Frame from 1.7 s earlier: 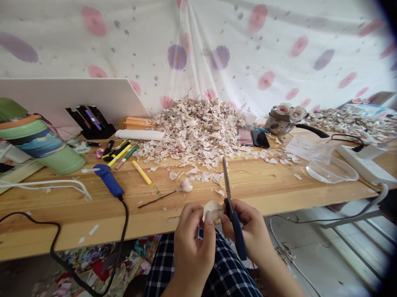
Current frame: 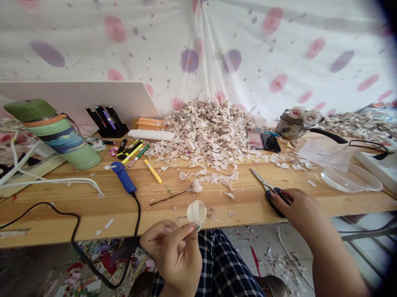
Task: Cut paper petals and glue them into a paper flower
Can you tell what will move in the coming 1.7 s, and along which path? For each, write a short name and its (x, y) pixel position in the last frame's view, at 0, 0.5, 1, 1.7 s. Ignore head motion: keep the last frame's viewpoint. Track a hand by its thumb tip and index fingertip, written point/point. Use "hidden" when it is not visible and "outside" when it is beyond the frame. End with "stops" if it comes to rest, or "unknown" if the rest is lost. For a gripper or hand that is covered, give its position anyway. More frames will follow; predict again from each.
cream papery petal: (197, 213) (199, 215) (193, 210) (184, 210)
left hand: (191, 221)/(192, 224) (194, 223)/(199, 231) (188, 217)/(188, 221) (180, 216)/(179, 219)
right hand: (272, 193)/(276, 195) (234, 230)/(216, 223) (283, 243)/(275, 237) (266, 228)/(267, 237)

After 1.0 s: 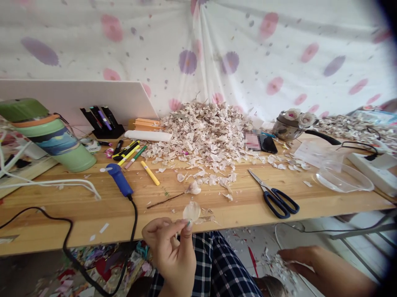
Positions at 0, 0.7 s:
cream papery petal: (192, 213) (182, 212)
left hand: (186, 220)/(187, 224) (178, 219)/(177, 222)
right hand: (281, 244)/(273, 238) (264, 228)/(265, 238)

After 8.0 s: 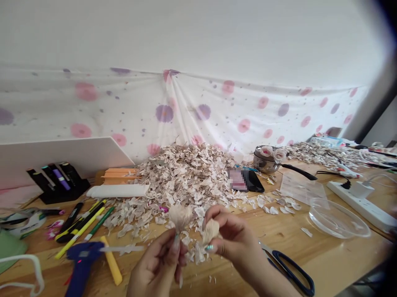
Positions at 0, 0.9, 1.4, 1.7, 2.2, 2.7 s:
cream papery petal: (210, 232) (177, 249) (197, 221) (192, 231) (192, 231) (189, 233)
paper flower on twig stem: hidden (182, 222) (200, 207) (195, 212) (194, 214) (191, 216)
blue hot glue gun: (82, 259) (82, 259) (83, 265) (88, 268) (38, 270) outside
right hand: (208, 252)/(209, 240) (178, 253)/(180, 252) (199, 225)/(202, 227) (193, 236)/(198, 235) (190, 236)/(196, 238) (187, 237)/(195, 238)

